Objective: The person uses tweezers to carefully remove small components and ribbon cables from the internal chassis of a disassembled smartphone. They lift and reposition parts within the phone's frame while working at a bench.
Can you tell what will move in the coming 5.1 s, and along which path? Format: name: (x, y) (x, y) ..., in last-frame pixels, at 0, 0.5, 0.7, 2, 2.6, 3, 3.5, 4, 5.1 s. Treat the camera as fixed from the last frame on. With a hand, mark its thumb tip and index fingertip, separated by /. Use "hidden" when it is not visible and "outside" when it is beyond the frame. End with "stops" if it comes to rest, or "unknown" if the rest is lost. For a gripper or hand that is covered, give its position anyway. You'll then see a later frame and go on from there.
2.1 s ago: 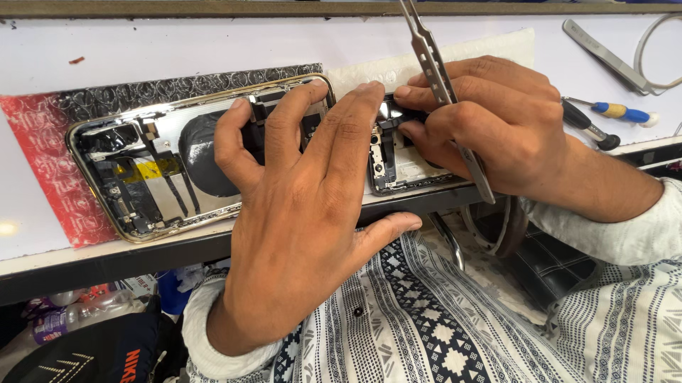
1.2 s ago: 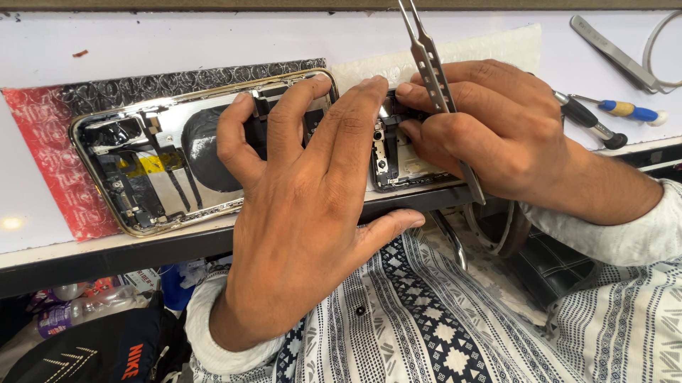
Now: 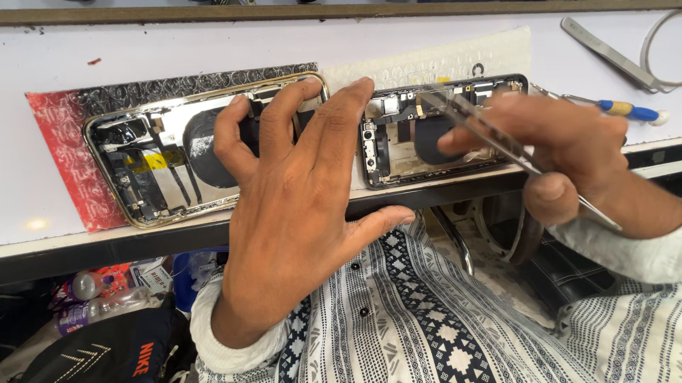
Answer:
perforated steel tweezers: (514, 152) (505, 194) (498, 188) (501, 138) (501, 136) stops
left hand: (418, 229)/(363, 87) (414, 229)/(362, 89) (415, 228)/(360, 86) (416, 227)/(358, 80) (418, 227)/(357, 80) (416, 225)/(356, 77) (417, 225)/(356, 77) (416, 228)/(360, 81) (374, 179)/(356, 150)
right hand: (523, 192)/(475, 125) (468, 192)/(459, 166) (464, 184)/(457, 165) (481, 147)/(460, 131) (483, 143)/(461, 131) (484, 144)/(463, 131) (487, 140)/(468, 131) stops

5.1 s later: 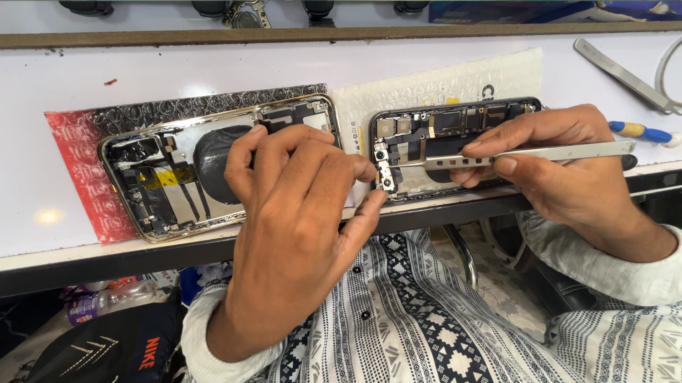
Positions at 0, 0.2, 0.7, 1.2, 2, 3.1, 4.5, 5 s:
perforated steel tweezers: (514, 156) (515, 156) (514, 160) (592, 162) (501, 124) (509, 125) (459, 128) (465, 119)
front camera module with ribbon cable: (386, 164) (386, 163) (385, 163) (390, 163) (400, 159) stops
left hand: (380, 201)/(363, 173) (382, 205)/(366, 178) (385, 199)/(375, 183) (387, 199)/(378, 183) (401, 195)/(387, 183) (410, 198)/(389, 181) stops
right hand: (499, 161)/(479, 151) (499, 163)/(479, 152) (497, 164)/(478, 152) (576, 172)/(540, 132) (456, 208)/(496, 163) (463, 169)/(507, 149) (435, 162)/(455, 147) (428, 143)/(453, 133)

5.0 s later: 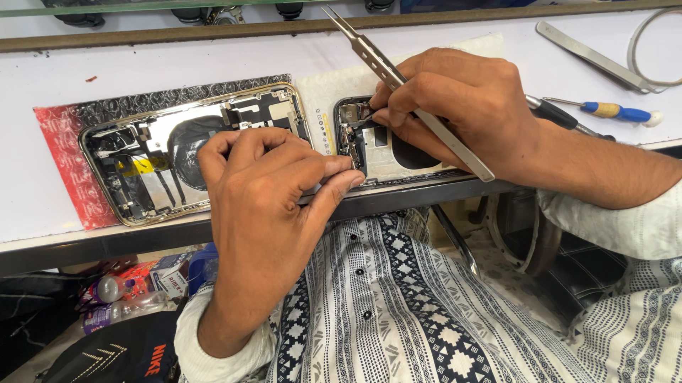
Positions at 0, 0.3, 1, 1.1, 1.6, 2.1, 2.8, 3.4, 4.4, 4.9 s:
perforated steel tweezers: (409, 96) (405, 92) (401, 91) (403, 92) (409, 90) (474, 179) (453, 177) (448, 183) (453, 179) (469, 176)
left hand: (360, 177)/(341, 162) (360, 176)/(345, 163) (363, 178)/(345, 165) (363, 179)/(345, 166) (362, 181)/(349, 163) (360, 181)/(345, 166) (358, 182)/(343, 168) (355, 181)/(340, 166) (364, 191)/(340, 165) (362, 180)/(343, 163)
right hand: (380, 122)/(398, 110) (373, 118)/(392, 106) (373, 113)/(390, 107) (375, 114)/(393, 108) (382, 121)/(396, 108) (449, 179)/(438, 165) (455, 173)/(416, 158) (450, 174)/(412, 158) (459, 169)/(422, 158) (469, 172)/(441, 160)

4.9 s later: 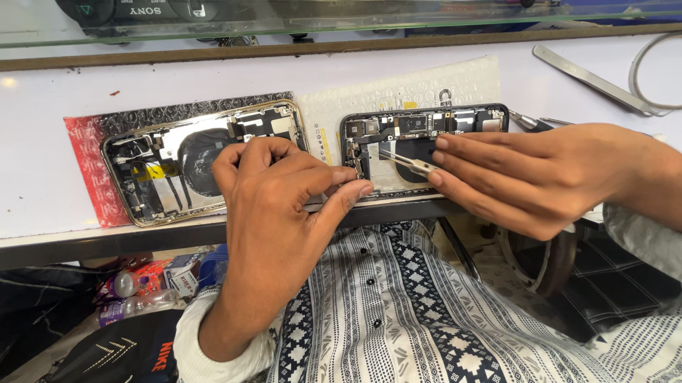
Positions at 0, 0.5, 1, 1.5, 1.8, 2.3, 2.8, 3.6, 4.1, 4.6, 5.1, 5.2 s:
perforated steel tweezers: (474, 187) (464, 118) (441, 107) (435, 101) (418, 106) (410, 109) (410, 103) (416, 99) (414, 105) (412, 100) (412, 94) (417, 90)
right hand: (474, 183)/(447, 171) (429, 164)/(465, 142) (415, 135)/(445, 127) (419, 128)/(420, 121) (410, 135)/(417, 122) (403, 132)/(417, 123) (406, 132)/(404, 120) (401, 139)/(412, 123) (410, 140)/(412, 128) (403, 134)/(402, 125) (398, 137)/(411, 122) (415, 155)/(430, 119)

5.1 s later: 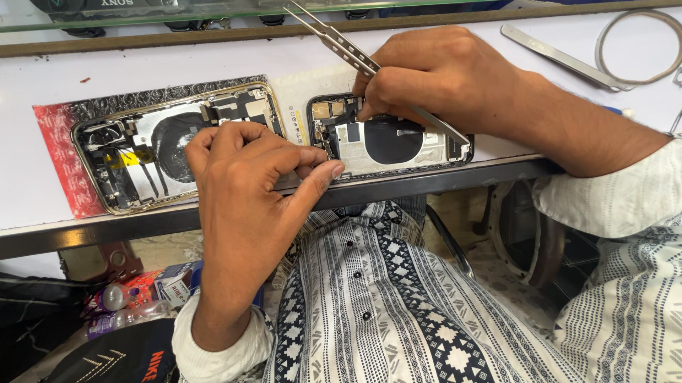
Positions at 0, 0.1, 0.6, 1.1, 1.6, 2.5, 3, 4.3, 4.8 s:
perforated steel tweezers: (377, 74) (381, 71) (446, 166) (439, 163) (441, 163) (438, 167) stops
left hand: (341, 168)/(323, 158) (339, 167)/(321, 157) (335, 165)/(320, 155) (335, 165)/(319, 154) (334, 165)/(318, 154) (331, 168)/(312, 159) (327, 151)/(306, 125) (353, 155)/(359, 92) (347, 143)/(357, 79)
right hand: (366, 118)/(378, 103) (385, 136)/(396, 99) (434, 167)/(422, 148) (432, 165)/(417, 148) (435, 163)/(415, 149) (437, 166)/(413, 155) (437, 166)/(413, 155) (438, 164)/(413, 151) (436, 164)/(413, 150)

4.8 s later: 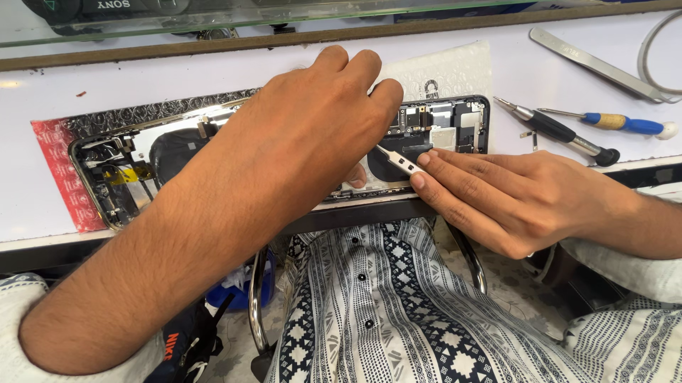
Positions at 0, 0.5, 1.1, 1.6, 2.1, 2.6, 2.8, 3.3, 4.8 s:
perforated steel tweezers: (443, 191) (443, 193) (444, 193) (450, 187) (459, 187) (461, 182) (465, 177) (470, 169) (465, 171)
left hand: (349, 166)/(359, 103) (350, 172)/(356, 105) (358, 172)/(353, 104) (352, 174)/(353, 101) (351, 174)/(347, 106) (349, 174)/(346, 107) (347, 170)/(345, 107) (343, 174)/(340, 108) (345, 173)/(337, 109)
right hand: (444, 188)/(419, 174) (445, 190)/(420, 175) (443, 202)/(420, 176) (445, 187)/(425, 177) (447, 179)/(439, 173) (444, 189)/(431, 166) (446, 186)/(428, 160) (448, 174)/(425, 151) (439, 177)/(412, 152)

